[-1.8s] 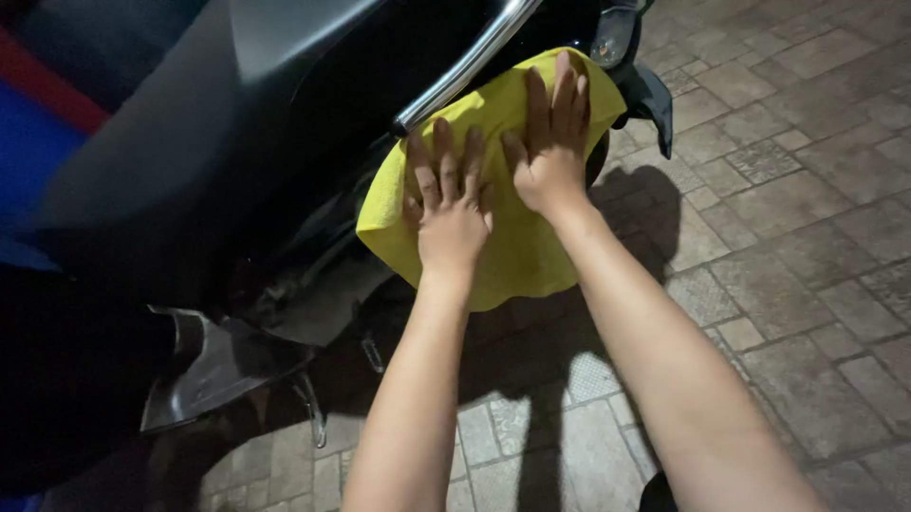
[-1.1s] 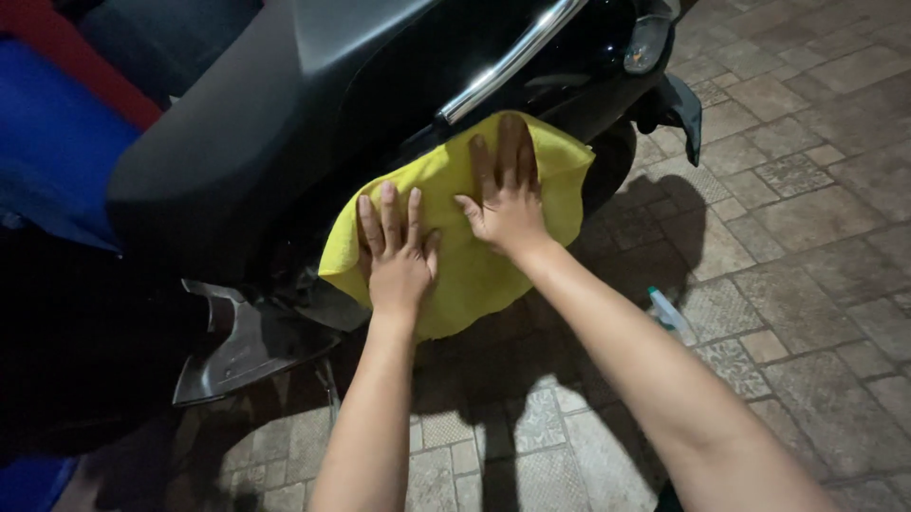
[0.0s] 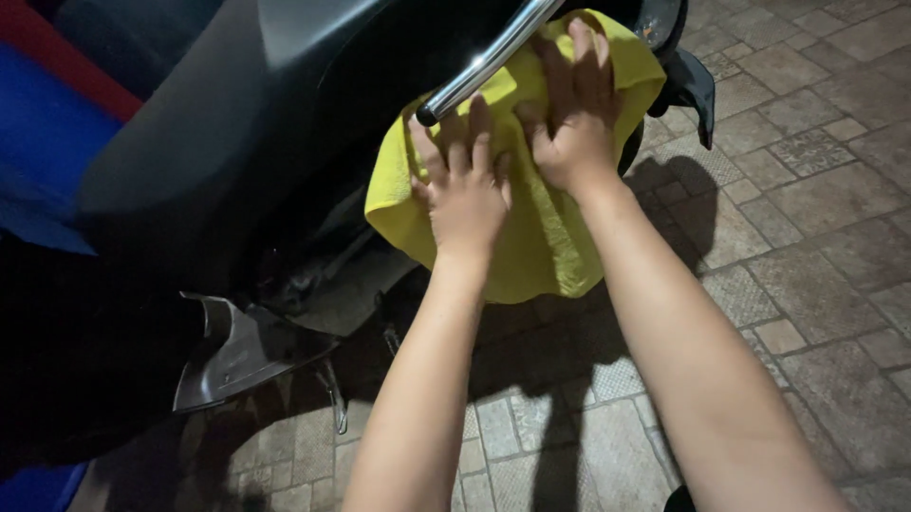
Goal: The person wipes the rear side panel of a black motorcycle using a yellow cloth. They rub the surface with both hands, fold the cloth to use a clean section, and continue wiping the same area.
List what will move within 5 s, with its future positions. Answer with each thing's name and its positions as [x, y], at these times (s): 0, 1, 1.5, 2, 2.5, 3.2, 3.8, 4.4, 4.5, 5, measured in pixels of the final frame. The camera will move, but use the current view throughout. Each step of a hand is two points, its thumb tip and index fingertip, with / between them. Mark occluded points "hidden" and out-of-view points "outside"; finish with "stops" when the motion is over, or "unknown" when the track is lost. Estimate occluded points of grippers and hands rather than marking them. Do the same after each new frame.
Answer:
yellow cleaning cloth: [515, 159] [548, 177] [489, 235] [429, 236] [444, 215] [465, 237] [418, 267] [396, 240] [405, 239] [428, 237]
left hand: [508, 157]/[478, 103] [571, 160]/[566, 110] [466, 226]/[475, 186] [406, 251]/[373, 211] [432, 221]/[381, 162] [448, 243]/[445, 197] [397, 286]/[361, 246] [366, 240]/[295, 198] [367, 234]/[295, 193] [407, 246]/[352, 204]
right hand: [519, 98]/[542, 32] [570, 112]/[639, 70] [491, 192]/[537, 120] [408, 205]/[425, 132] [441, 173]/[460, 103] [477, 204]/[520, 124] [414, 242]/[418, 178] [399, 191]/[393, 115] [413, 181]/[409, 99] [450, 179]/[462, 108]

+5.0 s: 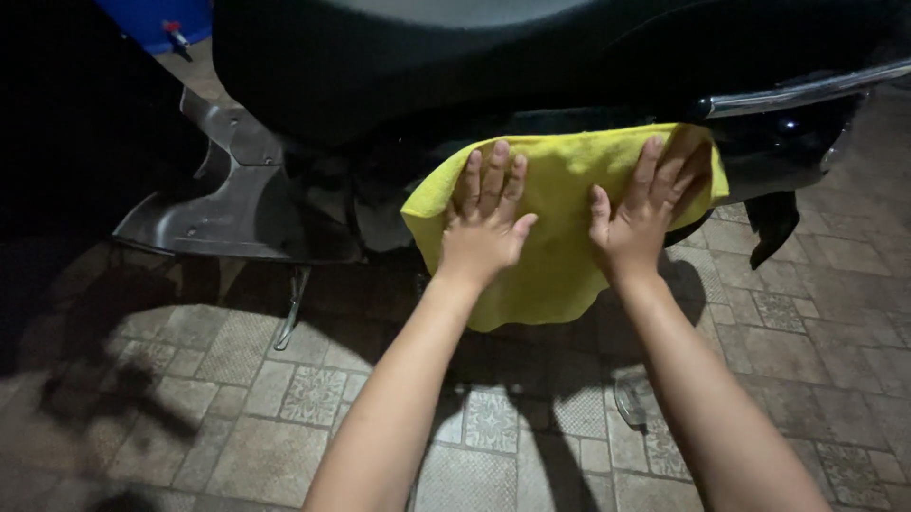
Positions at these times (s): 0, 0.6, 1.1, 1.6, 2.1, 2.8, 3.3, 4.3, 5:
yellow cleaning cloth: [558, 219] [484, 229] [483, 208] [532, 196] [533, 219] [486, 217] [526, 198] [513, 232] [484, 210]
left hand: [537, 217]/[524, 161] [451, 220]/[427, 173] [446, 196]/[404, 140] [522, 179]/[496, 129] [534, 201]/[529, 158] [471, 201]/[450, 149] [525, 175]/[494, 124] [512, 216]/[505, 177] [474, 199]/[436, 150]
right hand: [594, 185]/[650, 138] [505, 203]/[552, 153] [492, 178]/[528, 119] [549, 165]/[604, 109] [567, 191]/[600, 148] [492, 195]/[503, 148] [528, 171]/[557, 117] [521, 206]/[573, 156] [471, 195]/[504, 137]

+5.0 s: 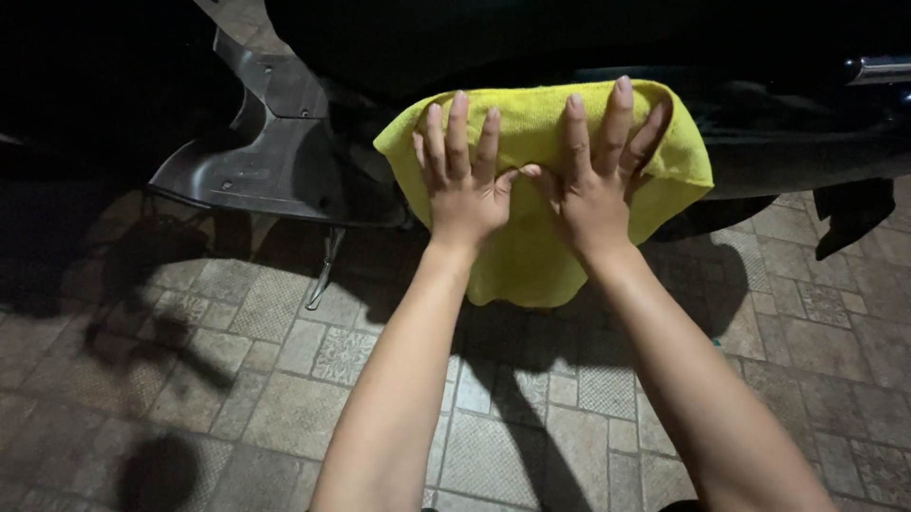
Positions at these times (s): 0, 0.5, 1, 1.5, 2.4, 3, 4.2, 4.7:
yellow cleaning cloth: [538, 183] [565, 164] [610, 180] [565, 207] [546, 176] [614, 171] [524, 210] [544, 176]
left hand: [528, 171]/[496, 114] [554, 143]/[526, 84] [616, 167]/[606, 109] [560, 189]/[549, 147] [520, 164]/[489, 108] [608, 165]/[605, 97] [513, 203]/[490, 149] [522, 166]/[493, 108]
right hand: [524, 167]/[571, 105] [559, 144]/[597, 76] [625, 170]/[687, 109] [575, 184]/[629, 134] [524, 165]/[567, 94] [635, 159]/[694, 83] [519, 193]/[562, 137] [530, 160]/[581, 90]

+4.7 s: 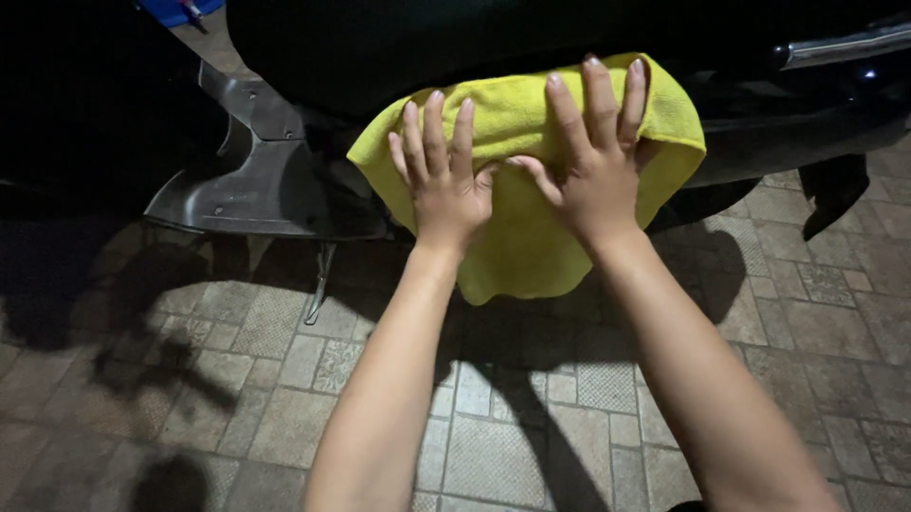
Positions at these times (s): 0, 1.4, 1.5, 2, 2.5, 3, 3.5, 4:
yellow cleaning cloth: [524, 171] [578, 207] [564, 214] [534, 191] [585, 164] [626, 175] [587, 206] [552, 201]
left hand: [502, 162]/[467, 107] [554, 200]/[569, 145] [545, 204]/[549, 154] [522, 181]/[497, 119] [572, 148]/[548, 86] [623, 168]/[632, 104] [582, 190]/[598, 153] [541, 185]/[525, 140]
right hand: [508, 155]/[551, 82] [607, 176]/[663, 125] [585, 183]/[638, 129] [533, 171]/[590, 105] [592, 142]/[649, 67] [649, 158]/[729, 91] [594, 186]/[670, 128] [558, 178]/[625, 119]

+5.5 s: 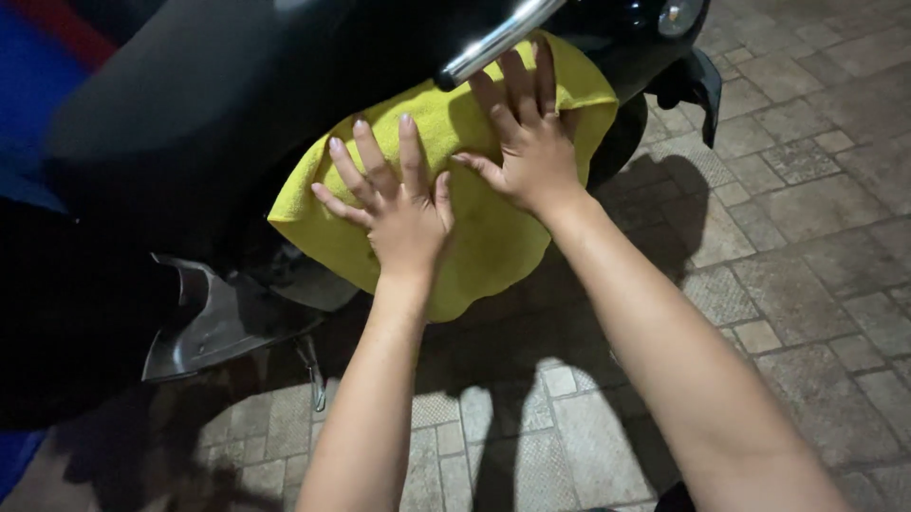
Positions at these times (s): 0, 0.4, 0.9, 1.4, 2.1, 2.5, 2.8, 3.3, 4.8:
yellow cleaning cloth: [458, 178] [487, 151] [528, 141] [535, 150] [519, 143] [533, 137] [545, 143] [504, 172] [516, 176]
left hand: [448, 167]/[405, 120] [473, 147]/[438, 99] [526, 124]/[509, 71] [537, 127]/[545, 69] [517, 124]/[491, 108] [538, 121]/[532, 69] [565, 111]/[561, 62] [506, 148]/[500, 102] [507, 161]/[501, 115]
right hand: [452, 156]/[475, 71] [482, 127]/[509, 45] [524, 103]/[569, 20] [553, 105]/[620, 34] [523, 88]/[567, 18] [558, 80]/[596, 21] [581, 93]/[625, 39] [517, 155]/[541, 123] [516, 141]/[571, 75]

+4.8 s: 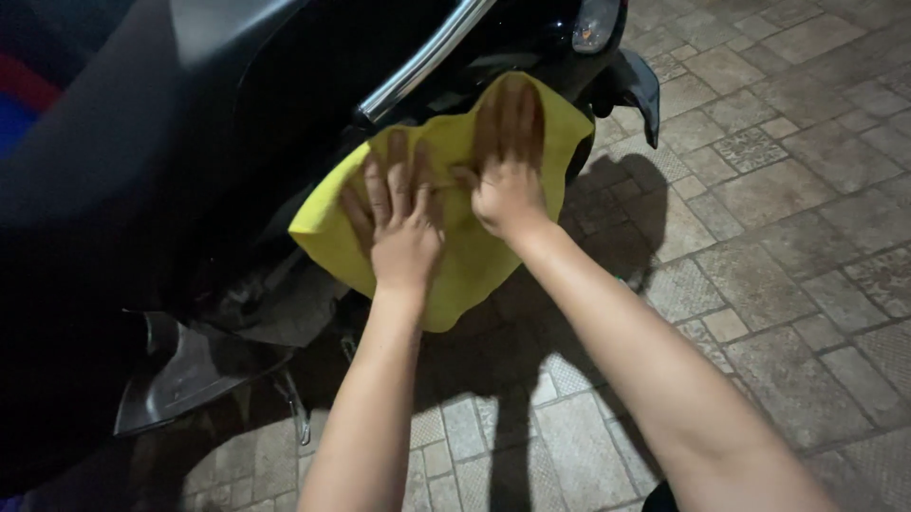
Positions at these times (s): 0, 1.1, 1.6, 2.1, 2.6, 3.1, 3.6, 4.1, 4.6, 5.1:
yellow cleaning cloth: [448, 201] [464, 176] [418, 213] [438, 180] [477, 166] [479, 180] [442, 206] [463, 178] [483, 169] [449, 218]
left hand: [438, 186]/[422, 142] [471, 144]/[464, 98] [413, 185]/[389, 145] [423, 162]/[393, 116] [472, 165]/[478, 135] [514, 151]/[498, 110] [425, 196]/[409, 150] [442, 177]/[438, 146] [517, 123]/[493, 81] [451, 202]/[441, 156]
right hand: [445, 165]/[491, 93] [494, 115]/[528, 57] [414, 174]/[447, 112] [429, 129]/[445, 64] [497, 100]/[521, 45] [508, 133]/[554, 83] [438, 172]/[464, 95] [468, 109]/[492, 49] [527, 109]/[561, 59] [463, 184]/[499, 121]

